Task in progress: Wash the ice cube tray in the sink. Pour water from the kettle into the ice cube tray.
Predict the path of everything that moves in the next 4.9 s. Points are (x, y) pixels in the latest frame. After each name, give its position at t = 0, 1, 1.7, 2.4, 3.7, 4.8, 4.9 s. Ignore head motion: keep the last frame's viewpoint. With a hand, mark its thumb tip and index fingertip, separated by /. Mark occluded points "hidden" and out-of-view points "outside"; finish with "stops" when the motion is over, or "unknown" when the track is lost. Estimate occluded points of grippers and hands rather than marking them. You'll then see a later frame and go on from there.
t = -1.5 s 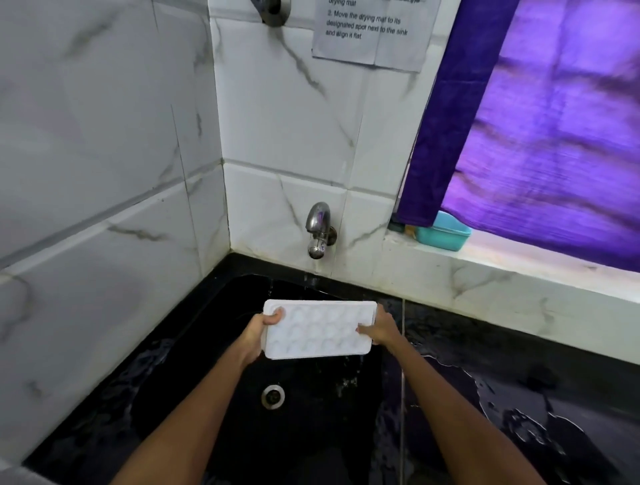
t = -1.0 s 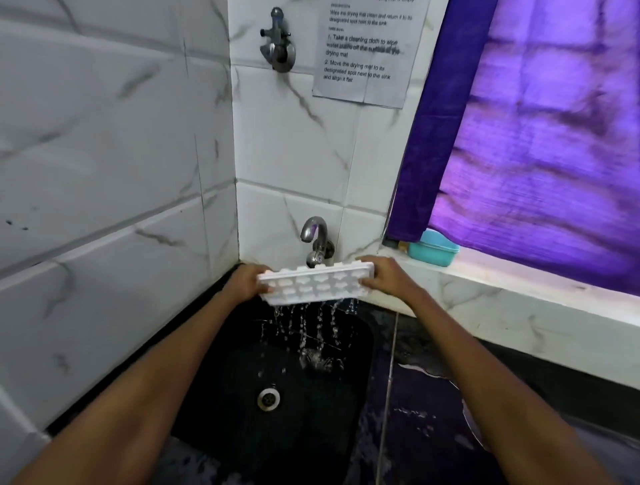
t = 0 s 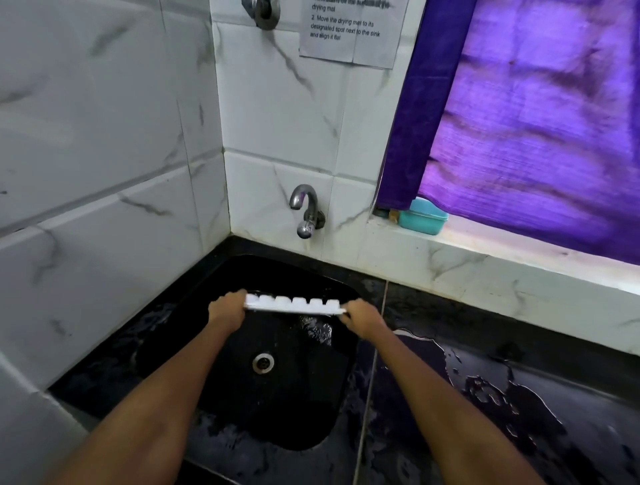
white ice cube tray: (294, 305) (479, 415) (517, 464) (561, 478) (519, 480) (513, 474) (513, 474)
left hand: (237, 306)/(242, 292) (417, 380)/(413, 381) (442, 410)/(445, 418) (594, 409)/(570, 396) (454, 444)/(450, 456) (455, 465)/(434, 442) (453, 462)/(433, 440)
right hand: (343, 315)/(347, 314) (544, 412)/(568, 441) (594, 474)/outside (574, 403)/(566, 386) (595, 464)/(590, 451) outside outside

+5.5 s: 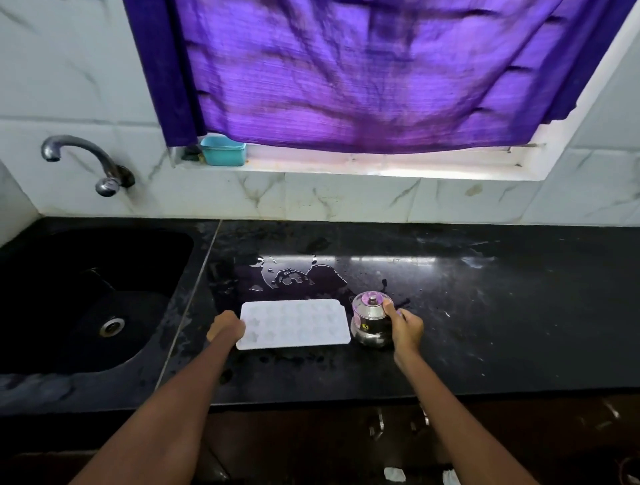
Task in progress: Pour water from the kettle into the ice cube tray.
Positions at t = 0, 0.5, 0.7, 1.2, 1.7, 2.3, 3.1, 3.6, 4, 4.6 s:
small steel kettle: (372, 320) (296, 295) (286, 292) (283, 289) (287, 288) (288, 289) (283, 291) (285, 291) (296, 289) (297, 291)
right hand: (384, 304)/(397, 323) (301, 272)/(316, 284) (289, 269)/(298, 279) (280, 266)/(295, 273) (281, 266)/(295, 272) (281, 268)/(294, 274) (275, 271)/(292, 273) (279, 269)/(294, 274) (297, 266)/(303, 274) (297, 267)/(302, 274)

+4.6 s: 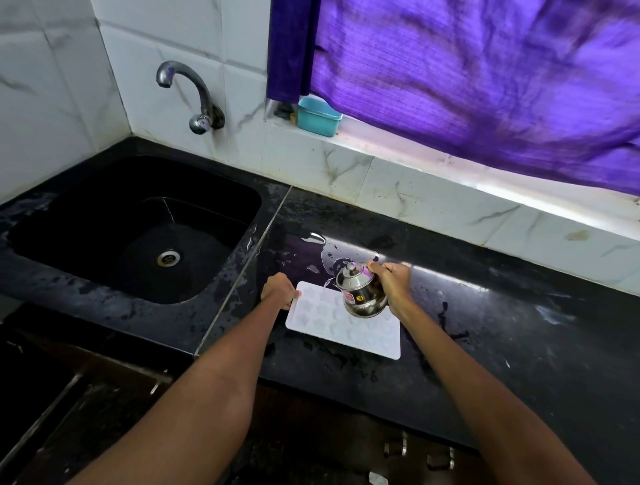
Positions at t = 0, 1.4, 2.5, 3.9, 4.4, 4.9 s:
small steel kettle: (361, 290) (385, 298) (389, 296) (402, 305) (404, 304) (408, 305)
right hand: (368, 265)/(374, 276) (394, 274)/(402, 286) (399, 272)/(405, 284) (411, 280)/(415, 295) (414, 279)/(414, 292) (422, 282)/(424, 292)

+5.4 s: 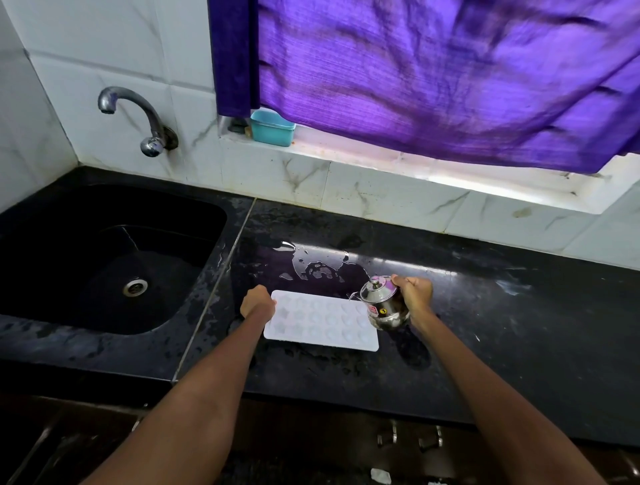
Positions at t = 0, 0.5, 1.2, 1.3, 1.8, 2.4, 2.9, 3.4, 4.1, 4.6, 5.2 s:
small steel kettle: (385, 303) (386, 304) (385, 302) (385, 301) (399, 308) (400, 310) (399, 309) (399, 309) (345, 293) (324, 294) (327, 296)
left hand: (272, 302)/(262, 299) (272, 302)/(263, 299) (271, 302)/(262, 299) (270, 302)/(261, 299) (271, 302)/(262, 299) (271, 301)/(262, 298) (272, 302)/(262, 299) (272, 300)/(262, 297) (274, 303)/(263, 307) stops
right hand: (392, 279)/(395, 290) (393, 280)/(397, 292) (392, 278)/(397, 290) (395, 276)/(398, 288) (408, 284)/(412, 294) (410, 286)/(414, 297) (409, 287)/(411, 296) (409, 286)/(413, 298) (351, 269)/(359, 278) (326, 269)/(340, 279) (328, 270)/(343, 280)

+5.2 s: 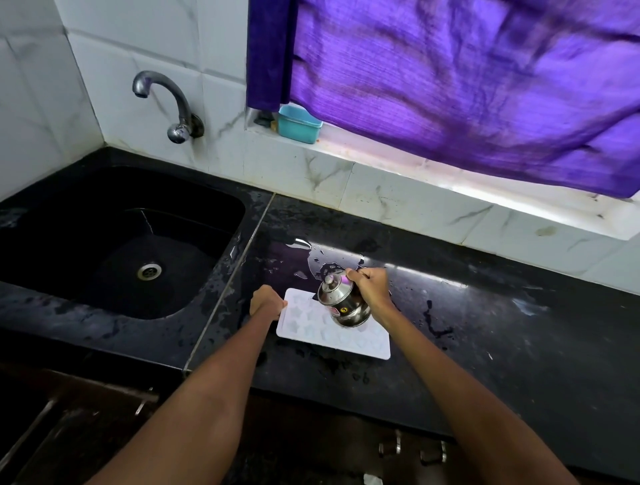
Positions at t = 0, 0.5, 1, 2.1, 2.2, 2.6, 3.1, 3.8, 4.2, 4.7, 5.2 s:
small steel kettle: (344, 299) (348, 296) (357, 305) (358, 305) (358, 304) (370, 303) (375, 312) (376, 311) (376, 310) (375, 308) (382, 310)
right hand: (346, 273)/(362, 285) (355, 271)/(366, 283) (360, 278)/(373, 292) (362, 279)/(376, 293) (363, 278)/(377, 293) (378, 277)/(385, 290) (379, 286)/(389, 299) (381, 285)/(392, 299) (381, 284)/(393, 298) (381, 281)/(390, 296) (392, 284)/(395, 297)

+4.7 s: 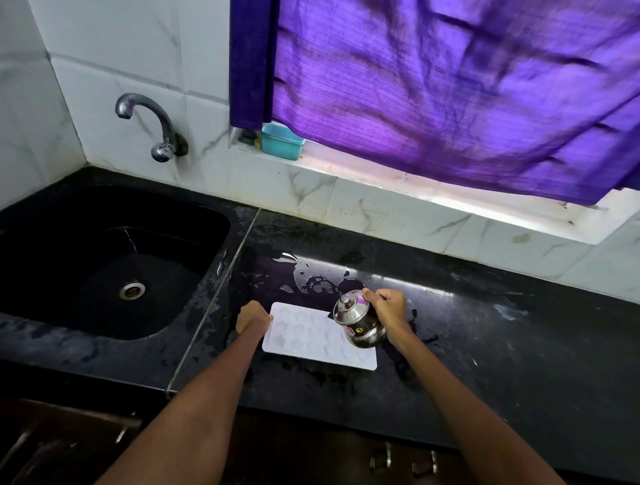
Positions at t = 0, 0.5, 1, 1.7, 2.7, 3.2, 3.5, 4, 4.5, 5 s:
small steel kettle: (359, 319) (367, 321) (376, 327) (375, 328) (382, 325) (388, 335) (387, 335) (389, 335) (389, 337) (395, 332)
right hand: (364, 292)/(373, 306) (375, 294)/(378, 307) (380, 302)/(391, 315) (378, 303)/(390, 316) (390, 301)/(395, 314) (392, 310)/(402, 324) (391, 310)/(400, 324) (392, 311)/(402, 324) (392, 312)/(402, 325) (404, 310)/(407, 326)

